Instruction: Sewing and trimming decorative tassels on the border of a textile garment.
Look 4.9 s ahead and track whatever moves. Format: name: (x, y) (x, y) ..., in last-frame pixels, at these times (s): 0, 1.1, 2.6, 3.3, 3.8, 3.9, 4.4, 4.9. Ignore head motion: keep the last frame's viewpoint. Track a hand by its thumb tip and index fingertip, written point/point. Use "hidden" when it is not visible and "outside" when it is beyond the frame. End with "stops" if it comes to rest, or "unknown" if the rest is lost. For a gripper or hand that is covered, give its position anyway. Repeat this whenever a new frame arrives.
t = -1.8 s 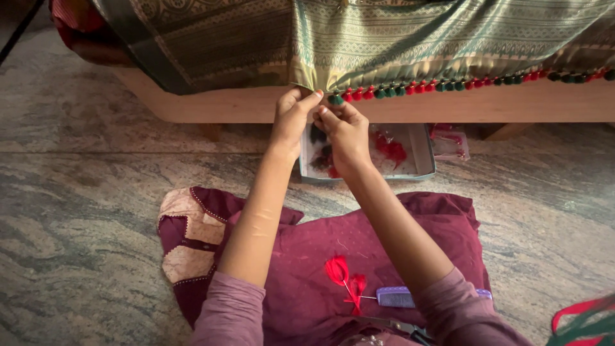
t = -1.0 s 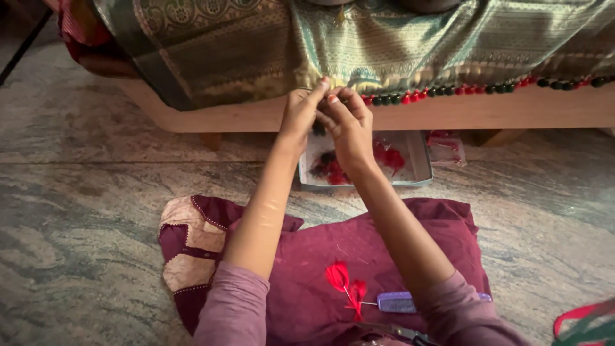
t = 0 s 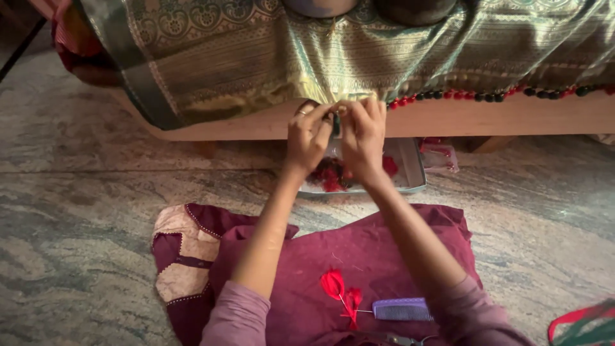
purple plastic comb: (415, 309) (415, 309) (415, 309) (415, 309) (415, 309) (415, 309) (428, 315) (402, 148)
dark green thread tassel: (335, 125) (325, 120) (326, 136) (319, 136) (325, 130) (326, 131) (319, 130) (317, 132)
left hand: (324, 118)/(332, 98) (322, 107)/(330, 105) (322, 126)/(310, 133) (315, 135)/(308, 134) (324, 119)/(328, 125) (324, 120)/(328, 125) (319, 116)/(324, 119) (313, 118)/(320, 122)
right hand: (344, 108)/(340, 108) (331, 73)/(330, 76) (327, 186)/(316, 173) (324, 121)/(319, 126) (326, 135)/(318, 136) (325, 135)/(317, 136) (411, 309)/(404, 296) (368, 155)/(351, 147)

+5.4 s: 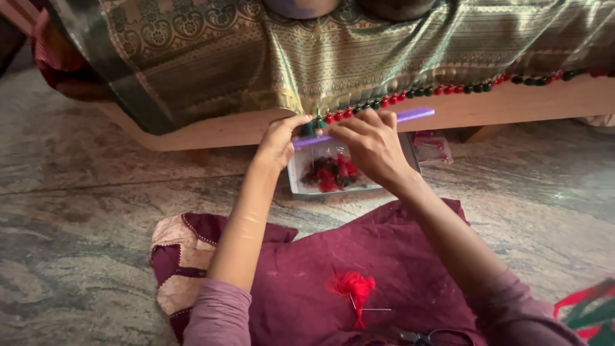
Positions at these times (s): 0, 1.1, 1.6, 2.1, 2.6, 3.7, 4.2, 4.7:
purple plastic comb: (365, 128) (374, 160) (369, 151) (395, 259) stops
left hand: (306, 117)/(312, 119) (308, 122)/(311, 130) (305, 120)/(309, 128) (303, 128)/(309, 130) (303, 132)/(304, 130) (309, 124)/(315, 126) (309, 121)/(310, 125) (305, 121)/(306, 122)
right hand: (348, 137)/(332, 129) (353, 143)/(346, 137) (343, 144)/(327, 137) (390, 242)/(374, 238) (306, 116)/(302, 122) (310, 136)/(302, 136) (330, 59)/(326, 56) (326, 43)/(325, 43)

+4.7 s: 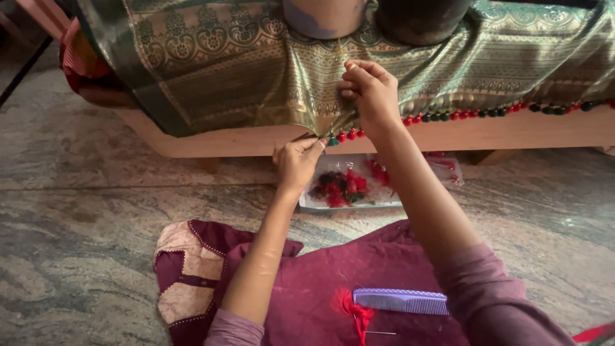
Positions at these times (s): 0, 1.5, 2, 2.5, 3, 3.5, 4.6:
thin gold thread: (336, 117) hidden hidden (548, 336) hidden hidden (330, 133)

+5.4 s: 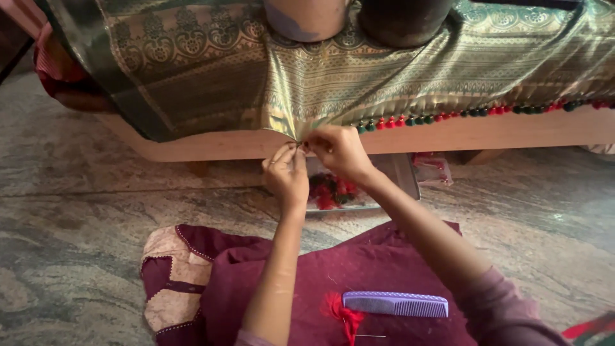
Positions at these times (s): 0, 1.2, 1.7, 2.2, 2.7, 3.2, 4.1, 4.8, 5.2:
dark green thread tassel: (298, 145) (299, 145) (290, 147) (305, 146) (297, 147) (300, 147) (308, 147) (309, 143) (313, 141)
thin gold thread: (303, 146) (313, 138) (312, 143) (311, 148) (308, 148) (306, 147) (317, 167) (314, 148) hidden
left hand: (300, 149)/(298, 147) (301, 150)/(304, 150) (300, 152)/(298, 148) (307, 151)/(312, 151) (300, 153)/(301, 153) (300, 152)/(301, 148) (314, 147)/(309, 144) (310, 147)/(305, 145) (317, 146)/(316, 145)
right hand: (311, 142)/(306, 137) (327, 142)/(319, 136) (280, 137)/(273, 130) (316, 153)/(312, 145) (297, 147)/(286, 139) (315, 142)/(311, 138) (328, 148)/(321, 142) (320, 146)/(316, 147) (321, 139)/(317, 141)

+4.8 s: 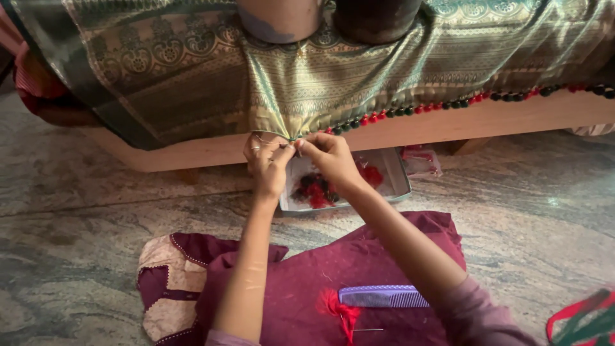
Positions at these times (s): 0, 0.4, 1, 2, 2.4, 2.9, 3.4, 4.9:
left hand: (292, 145)/(287, 144) (298, 144)/(297, 143) (290, 136)/(290, 135) (291, 135)/(289, 134) (288, 136)/(288, 138) (293, 133)/(290, 135) (297, 134)/(294, 131) (289, 128)/(290, 127)
right hand: (301, 144)/(298, 145) (302, 137)/(299, 140) (310, 137)/(308, 138) (297, 146)/(304, 130) (306, 143)/(305, 141) (303, 145)/(304, 147) (305, 134)/(305, 127) (299, 136)/(300, 135)

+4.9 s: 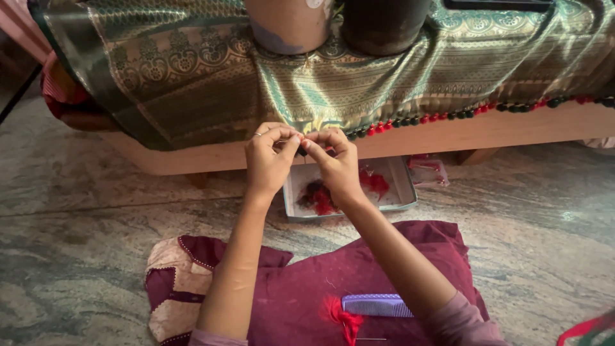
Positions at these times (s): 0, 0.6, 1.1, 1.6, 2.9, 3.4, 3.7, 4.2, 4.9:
black-handled scissors: hidden hidden hidden outside (390, 258) (341, 206) (340, 206) (351, 213) (379, 183)
dark green thread tassel: (302, 150) (313, 148) (309, 150) (291, 151) (283, 151) (282, 148) (283, 149) (286, 147) (293, 154)
left hand: (296, 135)/(297, 134) (289, 126)/(306, 133) (300, 120)/(301, 142) (295, 156)/(288, 134) (270, 147)/(275, 151) (272, 149)/(276, 152) (273, 150)/(278, 153) (282, 153)/(276, 149) (294, 165)/(297, 160)
right hand: (305, 144)/(306, 142) (322, 130)/(322, 133) (316, 131)/(315, 133) (319, 222)/(318, 219) (406, 288)/(419, 289) (364, 228)/(372, 234) (359, 230)/(369, 236) (372, 239)/(380, 246) (400, 218)/(423, 204)

